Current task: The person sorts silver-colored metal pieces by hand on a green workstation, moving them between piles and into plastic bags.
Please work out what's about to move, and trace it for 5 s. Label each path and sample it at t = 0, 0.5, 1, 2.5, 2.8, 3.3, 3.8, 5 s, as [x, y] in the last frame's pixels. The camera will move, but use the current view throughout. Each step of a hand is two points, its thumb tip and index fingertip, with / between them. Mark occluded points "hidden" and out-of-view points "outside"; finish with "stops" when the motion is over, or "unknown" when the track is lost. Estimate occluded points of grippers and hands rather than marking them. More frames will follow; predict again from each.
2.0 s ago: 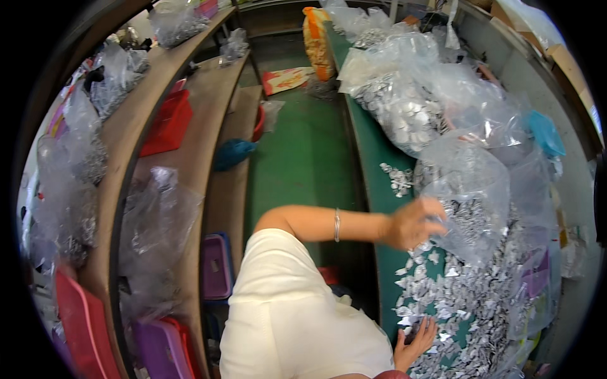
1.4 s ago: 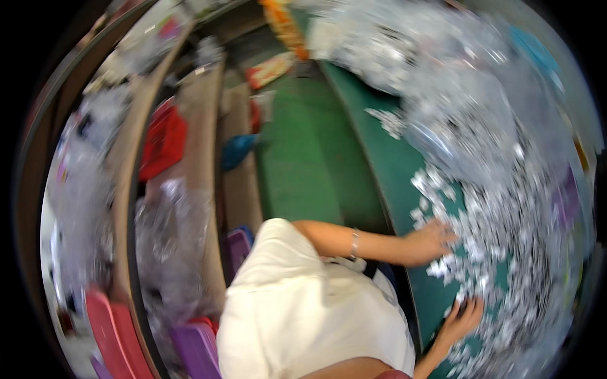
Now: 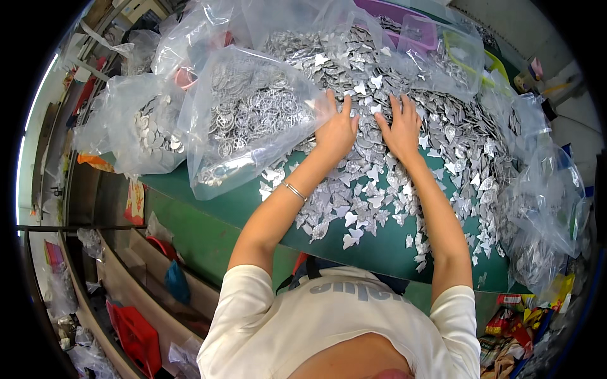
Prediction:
pile of silver metal pieces: [370, 147] [382, 151] [378, 143] [377, 179] [376, 193] [383, 196] [368, 196] [363, 193]
left hand: [356, 118]/[345, 96] [366, 121]/[353, 97] [372, 114]/[354, 86] [378, 212]/[401, 191] [371, 179]/[371, 150] [344, 190]/[358, 175] [319, 211]/[332, 205] [329, 191]/[340, 172]
right hand: [376, 115]/[393, 96] [385, 120]/[400, 101] [388, 109]/[400, 97] [419, 207]/[418, 198] [393, 197]/[400, 170] [433, 190]/[439, 173] [398, 170]/[392, 154] [387, 174]/[393, 166]

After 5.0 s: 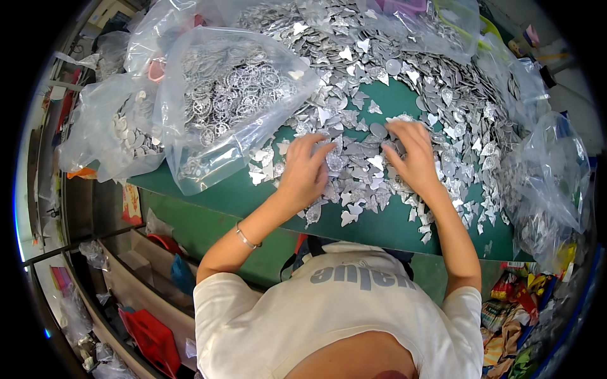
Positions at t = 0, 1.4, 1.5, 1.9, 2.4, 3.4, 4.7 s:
pile of silver metal pieces: [360, 166] [413, 170] stops
handful of silver discs: hidden [363, 162] [369, 164] [390, 144] [385, 142] [392, 115] [332, 187]
handful of silver discs: hidden hidden hidden [414, 132] [409, 150] [473, 154] [463, 175]
left hand: [324, 166]/[334, 145] [361, 165]/[366, 157] [363, 163]/[369, 155] [387, 157]/[394, 138] [385, 150]/[379, 136] [403, 123]/[393, 116] [340, 178]/[349, 160]
right hand: [384, 143]/[390, 134] [395, 148]/[407, 144] [394, 146]/[407, 145] [421, 129]/[421, 136] [406, 158]/[410, 144] [462, 148]/[461, 141] [464, 171]/[467, 168]

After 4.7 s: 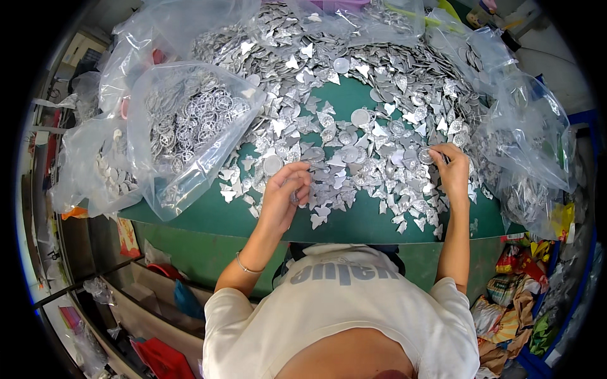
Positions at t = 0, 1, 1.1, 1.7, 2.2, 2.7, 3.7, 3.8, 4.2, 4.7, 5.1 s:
handful of silver discs: [296, 194] [313, 208] [316, 207] [360, 197] [351, 217] [369, 226] [248, 170] [246, 170] [260, 183] [273, 201] [276, 210]
handful of silver discs: [432, 157] [439, 157] [435, 168] [414, 201] [402, 208] [393, 199] [413, 167] [397, 168] [395, 178] [383, 174] [388, 181]
left hand: [302, 185]/[308, 166] [322, 196]/[329, 185] [325, 195]/[333, 185] [359, 179]/[370, 182] [365, 194]/[371, 201] [385, 207]/[391, 218] [260, 161]/[256, 160] [258, 162]/[255, 158] [270, 177]/[263, 166] [281, 198]/[273, 192] [275, 186]/[285, 186]
right hand: [431, 153]/[434, 150] [421, 152]/[425, 154] [436, 145]/[432, 151] [414, 169]/[407, 172] [408, 179]/[403, 180] [400, 185]/[387, 177] [414, 156]/[410, 151] [397, 159]/[393, 153] [395, 163]/[394, 157] [374, 177]/[372, 150] [384, 177]/[374, 153]

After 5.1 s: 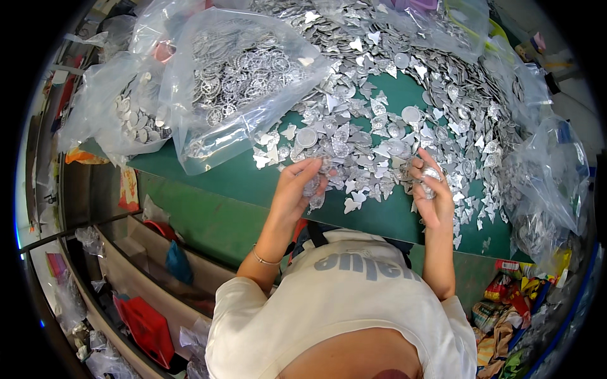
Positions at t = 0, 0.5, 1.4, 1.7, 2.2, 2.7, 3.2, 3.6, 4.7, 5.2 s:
handful of silver discs: [311, 186] [304, 169] hidden hidden [392, 153] [371, 163] [373, 183] [361, 192] [399, 212] [408, 202]
handful of silver discs: [428, 182] [433, 192] [464, 164] [432, 163] [454, 172] [429, 155] [438, 171] [420, 176] [460, 202] hidden
left hand: [316, 161]/[326, 164] [318, 162]/[317, 156] [378, 168]/[381, 156] [385, 154]/[386, 145] [388, 145]/[388, 156] [377, 161]/[378, 169] [374, 177]/[379, 183] [371, 184]/[372, 181] [416, 195]/[421, 200] [418, 180]/[427, 179]
right hand: [426, 177]/[420, 152] [447, 167]/[437, 173] [457, 158]/[463, 156] [423, 163]/[429, 152] [443, 166]/[448, 159] [414, 153]/[418, 150] [418, 162]/[419, 156] [412, 176]/[417, 164] [445, 194]/[448, 181] [403, 206]/[431, 169]

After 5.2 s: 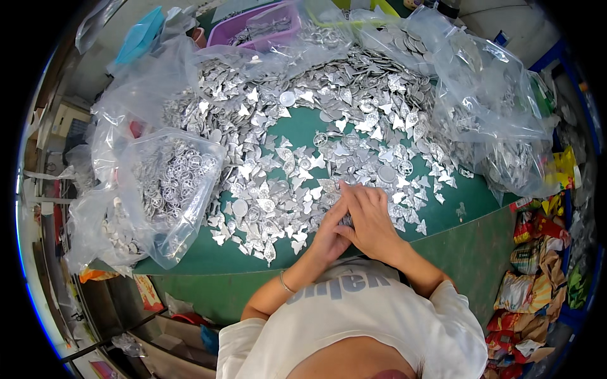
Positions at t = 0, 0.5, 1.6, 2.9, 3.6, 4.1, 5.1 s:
pile of silver metal pieces: [327, 180] [327, 180] [327, 180] [327, 180] [327, 180] [327, 180] [347, 117]
handful of silver discs: [345, 220] [342, 206] [99, 232] hidden hidden hidden hidden
clear plastic bag of silver discs: [106, 229] [106, 229] [106, 229] [109, 249] [103, 234] stops
left hand: [342, 197]/[357, 189] [323, 189]/[343, 182] [84, 239]/[90, 231] [91, 227]/[99, 224] [122, 237]/[140, 235] [285, 204]/[273, 183] [339, 79]/[324, 60]
right hand: [335, 227]/[342, 184] [364, 196]/[360, 177] [332, 203]/[326, 202] [333, 203]/[329, 202] [323, 212]/[318, 194] [353, 195]/[345, 170] [340, 75]/[353, 54]

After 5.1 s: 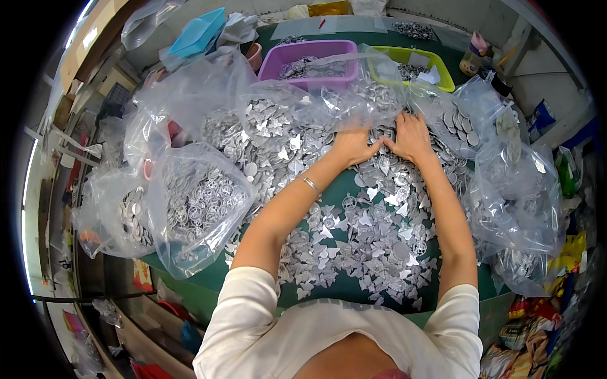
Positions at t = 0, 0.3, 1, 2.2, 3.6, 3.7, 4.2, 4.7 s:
pile of silver metal pieces: [379, 180] [378, 182] [379, 187] [361, 223] [346, 235] [341, 235] [345, 242] [324, 245]
left hand: [382, 143]/[372, 118] [380, 145]/[374, 119] [379, 158]/[372, 129] [340, 217]/[356, 208] [332, 236]/[336, 223] [322, 238]/[327, 226] [330, 239]/[335, 226] [291, 234]/[292, 224]
right hand: [384, 139]/[401, 120] [383, 124]/[401, 116] [381, 128]/[399, 123] [368, 194]/[377, 180] [349, 244]/[354, 225] [340, 253]/[341, 240] [368, 234]/[371, 227] [354, 231]/[352, 219]

